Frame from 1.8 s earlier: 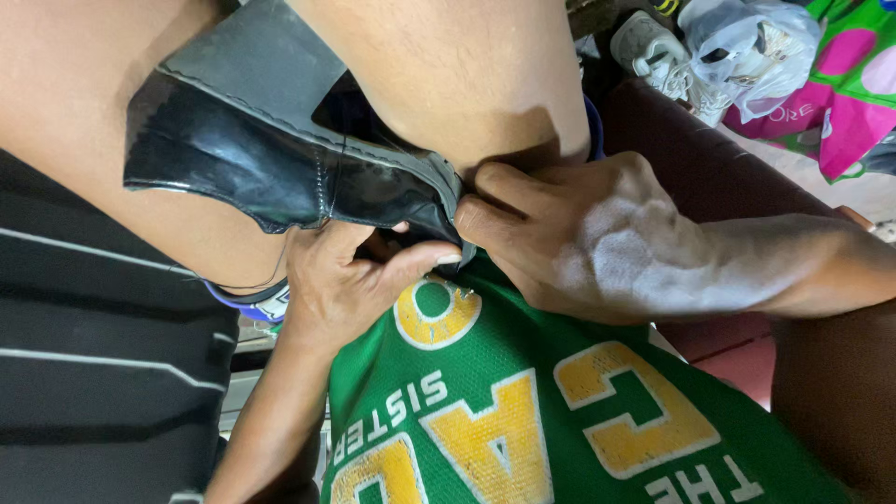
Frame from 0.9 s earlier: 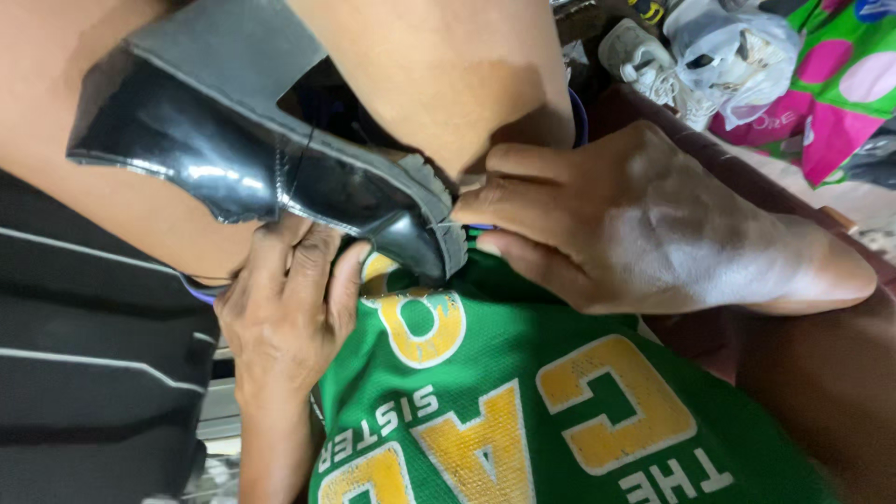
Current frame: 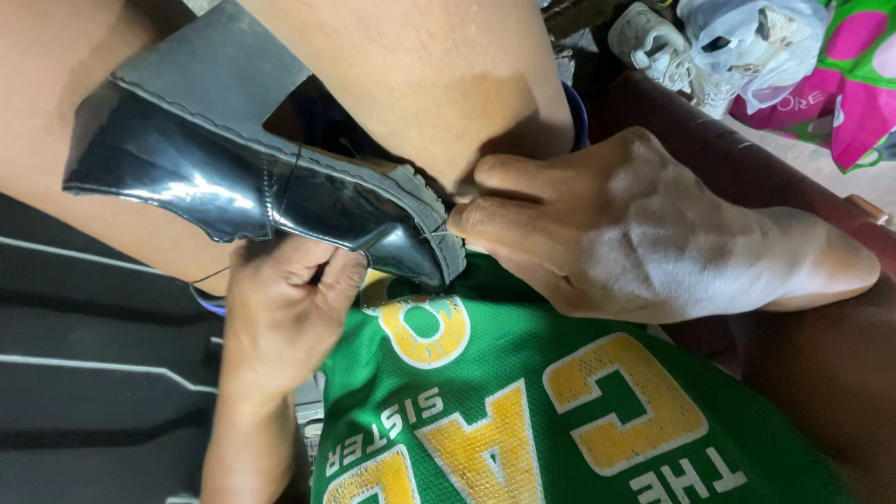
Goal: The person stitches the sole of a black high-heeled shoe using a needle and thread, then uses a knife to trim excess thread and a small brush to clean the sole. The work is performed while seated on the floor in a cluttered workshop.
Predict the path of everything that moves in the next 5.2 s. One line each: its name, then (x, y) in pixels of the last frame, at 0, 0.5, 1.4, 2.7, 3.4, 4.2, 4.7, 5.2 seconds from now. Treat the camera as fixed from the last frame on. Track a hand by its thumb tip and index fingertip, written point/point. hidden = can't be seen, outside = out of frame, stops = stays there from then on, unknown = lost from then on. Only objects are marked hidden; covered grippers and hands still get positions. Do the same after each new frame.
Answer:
black high-heeled shoe: (241, 154) (251, 156) (234, 130) stops
stitching awl with wooden handle: (445, 228) (445, 225) hidden (506, 130) (487, 172) (518, 121) (472, 236) (470, 202)
black sewing thread: (290, 182) (201, 280) (477, 205) (412, 224) (457, 265) (466, 274) (432, 219) (421, 180)
left hand: (359, 244)/(358, 242) (370, 262)/(365, 268) (386, 314)/(357, 297) (407, 291)/(381, 267) (469, 272)/(393, 152) (470, 274)/(363, 154) (411, 269)/(344, 216) (360, 227)/(357, 208)
right hand: (493, 241)/(461, 215) (484, 256)/(494, 230) (517, 216)/(592, 163) (464, 157)/(479, 152) (453, 220)/(441, 189) (564, 112)/(556, 91) (493, 239)/(460, 200) (432, 278)/(413, 155)

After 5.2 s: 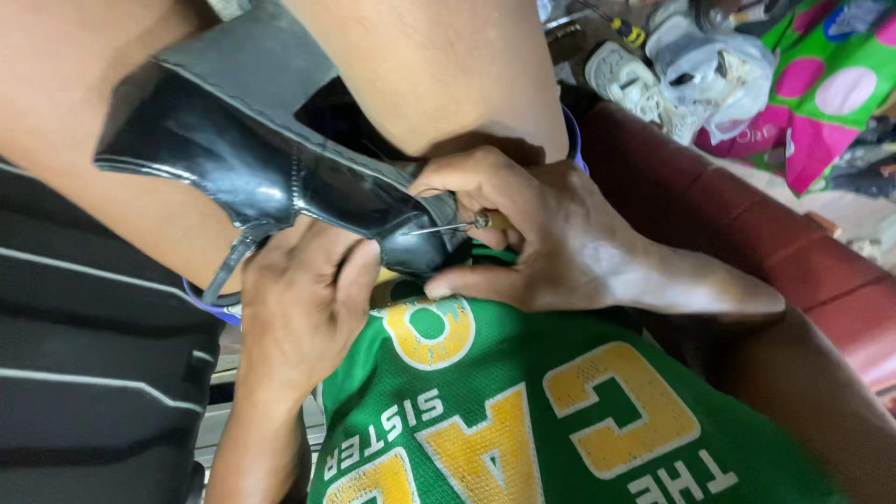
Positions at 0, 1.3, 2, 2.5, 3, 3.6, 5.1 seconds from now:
black high-heeled shoe: (263, 147) (271, 151) (259, 148) (279, 166) (279, 170) (279, 159) (291, 160)
stitching awl with wooden handle: (480, 221) (468, 246) (531, 199) (453, 241) (460, 242) stops
black sewing thread: (437, 199) (433, 217) (327, 165) (353, 175) (258, 255) stops
left hand: (371, 241)/(369, 223) (372, 249)/(356, 252) (345, 245)/(345, 243) (383, 257)/(361, 280) (420, 272)/(385, 248) (410, 251)/(400, 239) (423, 266)/(407, 234)
right hand: (441, 292)/(429, 175) (466, 230)/(484, 214) (498, 242)/(518, 240) (441, 260)/(463, 241) (513, 209)/(505, 205) (520, 243)/(476, 227) (509, 234)/(478, 223)

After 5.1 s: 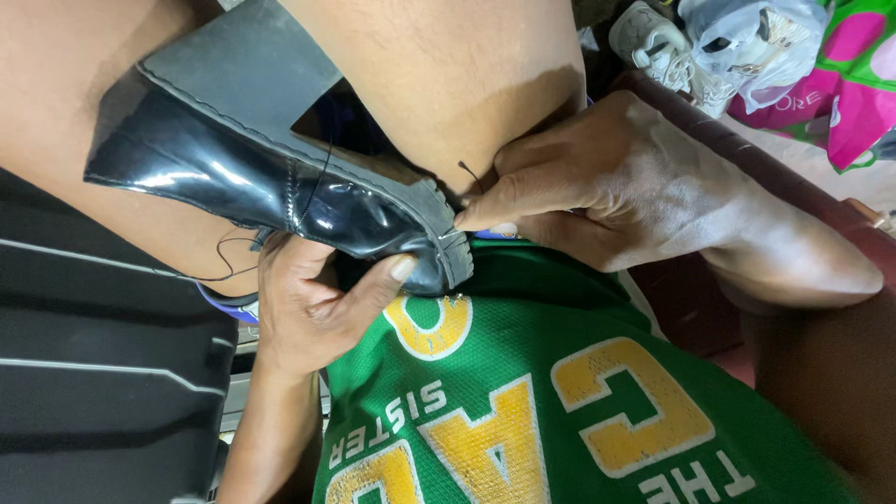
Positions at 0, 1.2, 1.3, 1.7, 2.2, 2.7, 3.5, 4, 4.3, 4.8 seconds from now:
black high-heeled shoe: (263, 154) (257, 158) (257, 156) (254, 150) (243, 174) (243, 174) (263, 173) (258, 168) (258, 177) (224, 172)
stitching awl with wooden handle: (454, 232) hidden hidden (446, 221) (440, 229) (456, 226) (453, 237) (444, 234) (463, 236) (495, 239)
black sewing thread: (231, 252) (231, 252) (231, 252) (231, 252) (304, 206) (190, 296) (206, 294) (200, 289) (204, 296) (469, 220)
left hand: (412, 259)/(392, 226) (429, 241)/(401, 204) (428, 239)/(398, 203) (414, 245)/(391, 220) (198, 327)/(217, 325) (338, 273)/(313, 257) (372, 264)/(364, 265) (375, 271)/(360, 285) (377, 272)/(374, 263) (412, 348)/(370, 335)
right hand: (500, 222)/(464, 213) (467, 212)/(464, 215) (482, 216)/(479, 214) (484, 218)/(477, 216) (463, 237)/(464, 222) (479, 234)/(470, 214) (500, 239)/(481, 226) (480, 243)/(483, 224) (470, 254)/(542, 196) (508, 248)/(576, 197)

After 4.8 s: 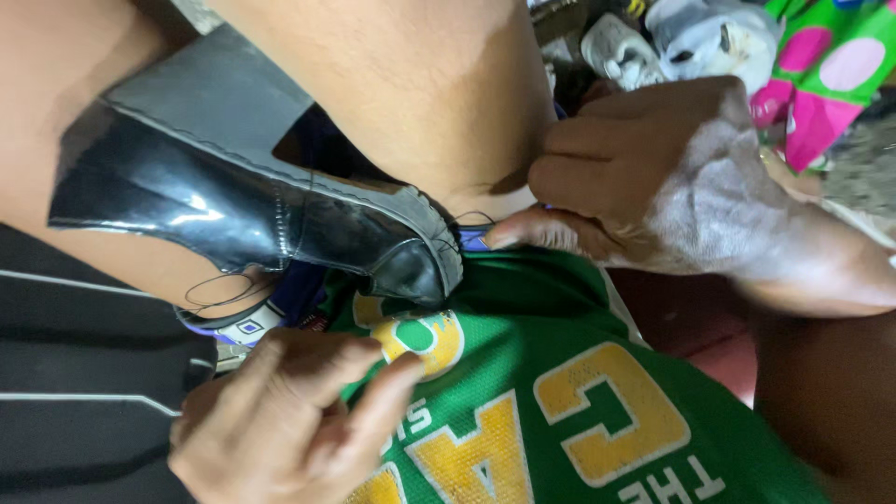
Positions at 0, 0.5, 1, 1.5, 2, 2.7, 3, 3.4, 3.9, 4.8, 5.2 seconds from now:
black high-heeled shoe: (238, 182) (238, 182) (238, 182) (238, 182) (238, 182) (238, 182) (237, 162) (225, 150) (225, 150) (220, 169) (218, 169)
stitching awl with wooden handle: (493, 240) (527, 243) (545, 243) (489, 241) (485, 114) (514, 217) (482, 228) (474, 216) (462, 209) (516, 209) (457, 222)
black sewing thread: (469, 221) (444, 243) (458, 231) (461, 288) (460, 290) (314, 213) (448, 232) (424, 228) (314, 179) (301, 213) (297, 191)
left hand: (412, 348)/(371, 335) (403, 258)/(382, 239) (451, 269)/(441, 182) (473, 297)/(401, 160) (475, 288)/(373, 161) (296, 281)/(287, 266) (361, 252)/(348, 241) (224, 305)/(207, 370) (337, 251)/(319, 238) (282, 285)/(286, 307) (355, 251)/(342, 240)
right hand: (506, 249)/(571, 199) (476, 304)/(474, 237) (512, 266)/(506, 240) (449, 260)/(431, 236) (474, 145)/(497, 103) (496, 251)/(453, 185) (425, 294)/(409, 182) (414, 270)/(399, 178) (496, 240)/(439, 145) (486, 238)/(499, 226) (425, 260)/(434, 249)

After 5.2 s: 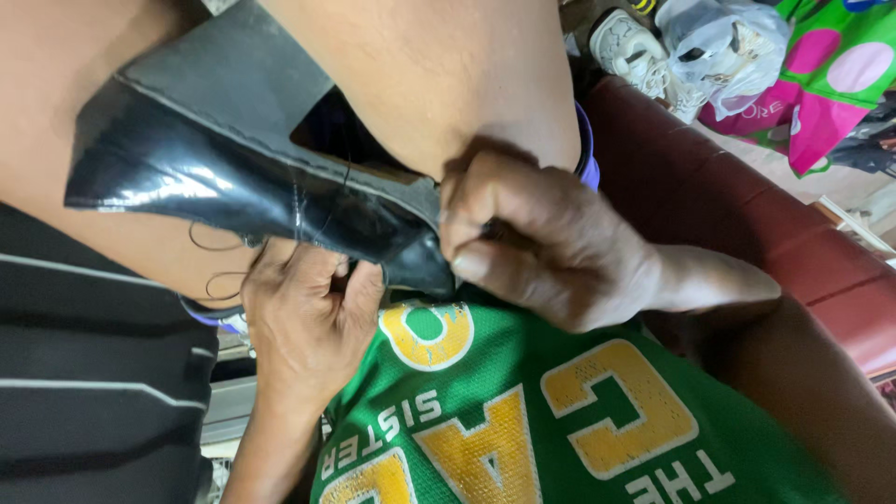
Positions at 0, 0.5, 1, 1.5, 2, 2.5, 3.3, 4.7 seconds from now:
black high-heeled shoe: (249, 161) (272, 171) (261, 160) (270, 154) (276, 164) (271, 144) (272, 149) (284, 145)
stitching awl with wooden handle: (493, 228) (442, 244) (449, 234) (457, 224) (459, 223) (461, 221) hidden (466, 213)
black sewing thread: (339, 189) (361, 199) (263, 254) (263, 254) (263, 254) (263, 254) (263, 254) (251, 244)
left hand: (376, 250)/(364, 238) (386, 262)/(345, 306) (396, 237)/(390, 237) (393, 245)/(395, 232) (424, 247)/(390, 231) (411, 257)/(401, 235) (432, 244)/(394, 209) (143, 308)/(160, 314)
right hand: (459, 264)/(468, 254) (424, 255)/(437, 240) (550, 184)/(510, 175) (519, 246)/(467, 213) (509, 236)/(475, 205) (511, 219)/(475, 205) (485, 221)/(484, 213) (479, 224)/(490, 202)

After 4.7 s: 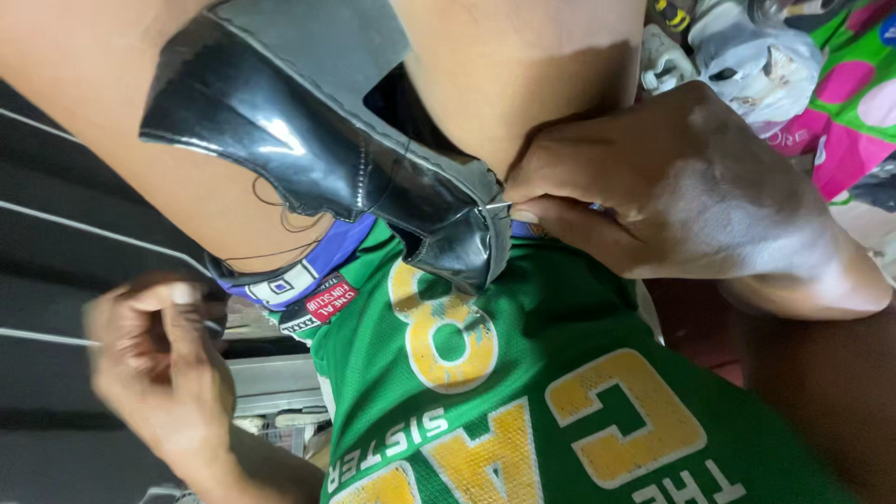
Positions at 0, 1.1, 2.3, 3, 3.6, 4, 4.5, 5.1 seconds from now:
black high-heeled shoe: (322, 129) (322, 129) (290, 116) (302, 127) (360, 107) stops
stitching awl with wooden handle: (501, 206) (508, 189) (482, 205) (579, 174) (554, 207) (538, 229) (518, 258) (489, 233)
black sewing thread: (280, 224) (327, 228) (242, 201) (532, 192) (582, 201) (558, 243) (533, 287) (399, 235)
left hand: (167, 281)/(182, 289) (338, 262)/(315, 264) (412, 230)/(416, 212) (405, 232)/(393, 228) (508, 206)/(516, 180) (454, 231)/(440, 181) (455, 313)/(458, 198) (338, 202)/(330, 191)
right hand: (515, 218)/(528, 196) (529, 196)/(532, 182) (510, 208)/(517, 194) (545, 200)/(640, 164) (548, 230)/(598, 165) (537, 233)/(538, 219) (505, 291)/(502, 272) (473, 281)/(468, 265)

